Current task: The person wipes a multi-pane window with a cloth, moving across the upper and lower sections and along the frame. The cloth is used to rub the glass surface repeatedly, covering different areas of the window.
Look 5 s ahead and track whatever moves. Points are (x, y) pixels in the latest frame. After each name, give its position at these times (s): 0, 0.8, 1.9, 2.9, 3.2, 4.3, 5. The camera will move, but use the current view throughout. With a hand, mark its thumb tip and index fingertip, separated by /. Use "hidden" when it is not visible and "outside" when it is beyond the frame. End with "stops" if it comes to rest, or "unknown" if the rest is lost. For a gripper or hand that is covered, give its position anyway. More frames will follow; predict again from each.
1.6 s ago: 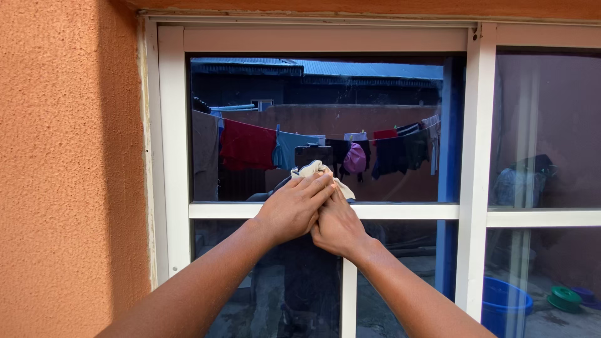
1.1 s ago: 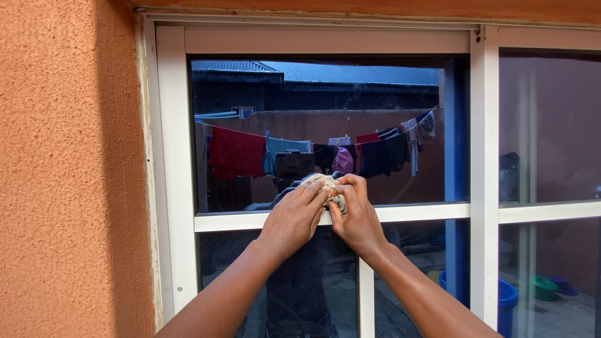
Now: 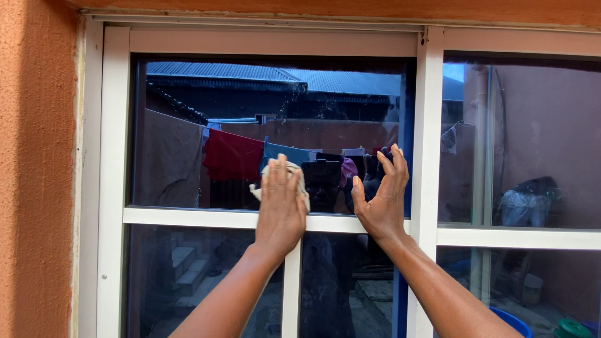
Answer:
beige cleaning cloth: (281, 185) (347, 131) (301, 145) (206, 114) (159, 71) (148, 159) (240, 199)
left hand: (300, 196)/(295, 168) (361, 160)/(374, 131) (314, 165)/(318, 139) (229, 130)/(223, 101) (173, 85)/(163, 51) (166, 170)/(152, 142) (260, 207)/(242, 186)
right hand: (353, 181)/(379, 153) (357, 183)/(392, 154) (342, 128)/(369, 98) (331, 110)/(356, 82) (333, 112)/(356, 87) (341, 110)/(359, 94) (341, 109)/(358, 96)

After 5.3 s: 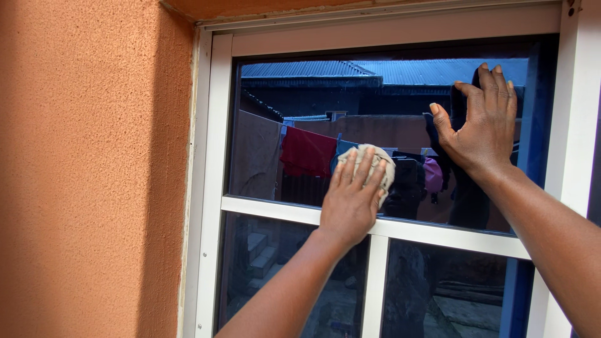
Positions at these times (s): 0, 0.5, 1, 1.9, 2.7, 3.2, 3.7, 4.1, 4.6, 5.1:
beige cleaning cloth: (365, 173) (263, 176) (385, 168) (343, 144) (240, 75) (245, 48) (359, 35) (422, 55) (405, 70) (362, 106)
left hand: (381, 190)/(382, 160) (284, 185)/(277, 160) (400, 194)/(413, 168) (355, 170)/(365, 144) (248, 96)/(251, 75) (263, 69)/(253, 38) (369, 62)/(380, 24) (439, 92)/(449, 53) (421, 96)/(426, 55) (375, 134)/(381, 97)
right hand: (433, 110)/(458, 89) (437, 113)/(462, 93) (437, 113)/(460, 91) (438, 115)/(458, 92) (438, 112)/(460, 94) (434, 111)/(453, 91) (429, 110)/(448, 89) (446, 111)/(452, 88) (445, 114)/(455, 89) (436, 116)/(457, 84)

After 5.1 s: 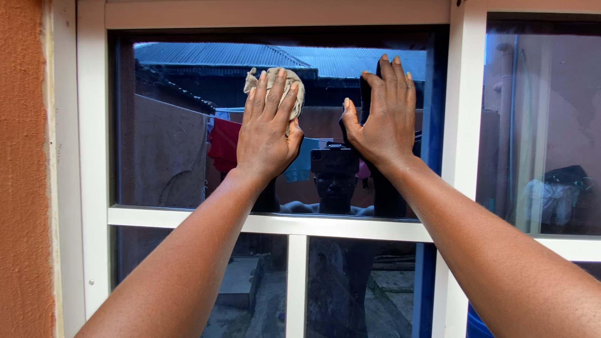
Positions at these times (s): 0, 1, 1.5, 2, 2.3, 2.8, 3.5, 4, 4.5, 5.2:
beige cleaning cloth: (276, 93) (233, 142) (233, 140) (234, 139) (234, 135) (237, 139) (216, 161) (125, 190) (203, 197) (336, 159)
left hand: (292, 123)/(295, 84) (258, 165)/(254, 129) (260, 165)/(255, 129) (260, 163)/(254, 128) (259, 163)/(254, 127) (262, 162)/(257, 127) (245, 181)/(227, 147) (151, 203)/(129, 175) (229, 215)/(210, 188) (350, 185)/(349, 153)
right hand: (347, 104)/(365, 73) (341, 105)/(363, 68) (342, 104)/(363, 70) (346, 102)/(365, 71) (351, 102)/(367, 71) (338, 112)/(364, 70) (336, 129)/(368, 90) (338, 127)/(369, 89) (338, 128)/(368, 90) (366, 120)/(366, 94)

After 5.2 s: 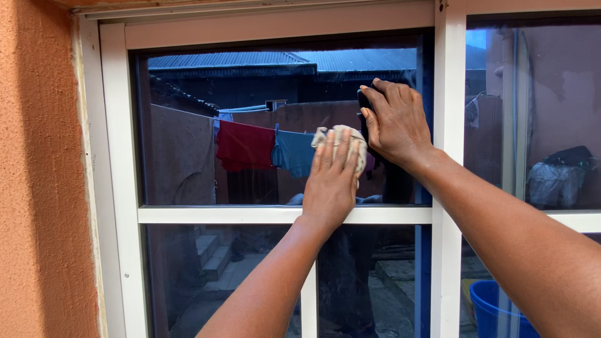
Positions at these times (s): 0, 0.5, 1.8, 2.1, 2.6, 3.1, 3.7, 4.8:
beige cleaning cloth: (342, 150) (289, 148) (168, 96) (146, 74) (161, 93) (265, 70) (265, 136) (160, 186)
left hand: (356, 172)/(353, 144) (309, 160)/(309, 132) (197, 100)/(178, 76) (174, 82)/(154, 53) (187, 96)/(164, 73) (293, 85)/(276, 54) (287, 159)/(281, 128) (186, 196)/(164, 171)
right hand: (366, 113)/(365, 90) (364, 94)/(382, 59) (376, 98)/(389, 70) (378, 97)/(391, 71) (376, 98)/(390, 71) (369, 98)/(381, 71) (373, 98)/(384, 72) (389, 128)/(407, 78)

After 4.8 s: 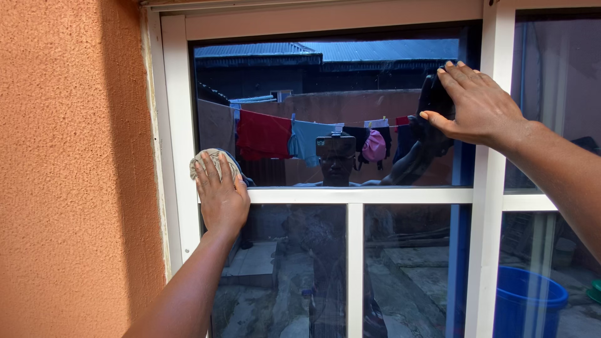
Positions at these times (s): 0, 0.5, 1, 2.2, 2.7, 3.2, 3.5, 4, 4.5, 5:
beige cleaning cloth: (215, 168) (249, 176) (352, 177) (437, 131) (378, 157) (342, 133) (362, 115) (346, 138) (372, 168) (446, 155)
left hand: (238, 177)/(218, 154) (269, 194)/(255, 163) (353, 196)/(355, 168) (452, 158)/(456, 129) (390, 178)/(389, 149) (366, 145)/(351, 121) (381, 132)/(384, 103) (348, 158)/(368, 129) (379, 183)/(378, 162) (465, 172)/(472, 162)
right hand: (426, 118)/(444, 72) (445, 143)/(452, 92) (450, 138)/(455, 91) (456, 121)/(454, 95) (455, 122)/(455, 98) (458, 122)/(460, 97) (457, 124)/(459, 100) (460, 125)/(461, 103) (460, 124)/(461, 101) (458, 121)/(460, 98)

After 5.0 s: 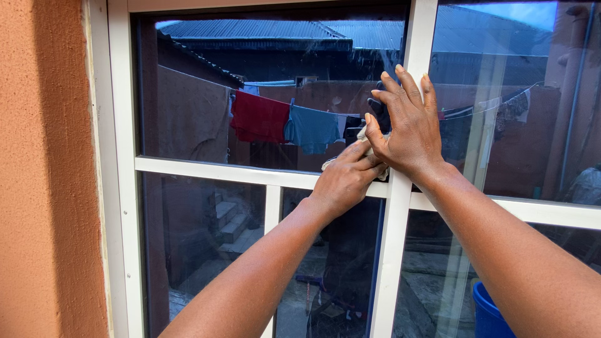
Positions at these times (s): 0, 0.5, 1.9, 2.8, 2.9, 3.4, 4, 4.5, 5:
beige cleaning cloth: (362, 155) (354, 158) (318, 30) (288, 113) (286, 131) (266, 163) (329, 181) (378, 170) (374, 178)
left hand: (377, 175)/(389, 165) (365, 182)/(371, 174) (324, 54)/(334, 22) (292, 148)/(299, 118) (291, 165)/(298, 136) (262, 188)/(279, 172) (327, 194)/(338, 181) (375, 160)/(384, 171) (364, 191)/(356, 166)
right hand: (367, 120)/(374, 96) (370, 119)/(375, 96) (363, 121)/(366, 111) (364, 127)/(369, 128) (365, 130)/(371, 129) (363, 146)/(375, 125) (368, 162)/(375, 126) (390, 173)/(384, 157) (383, 185)/(379, 168)

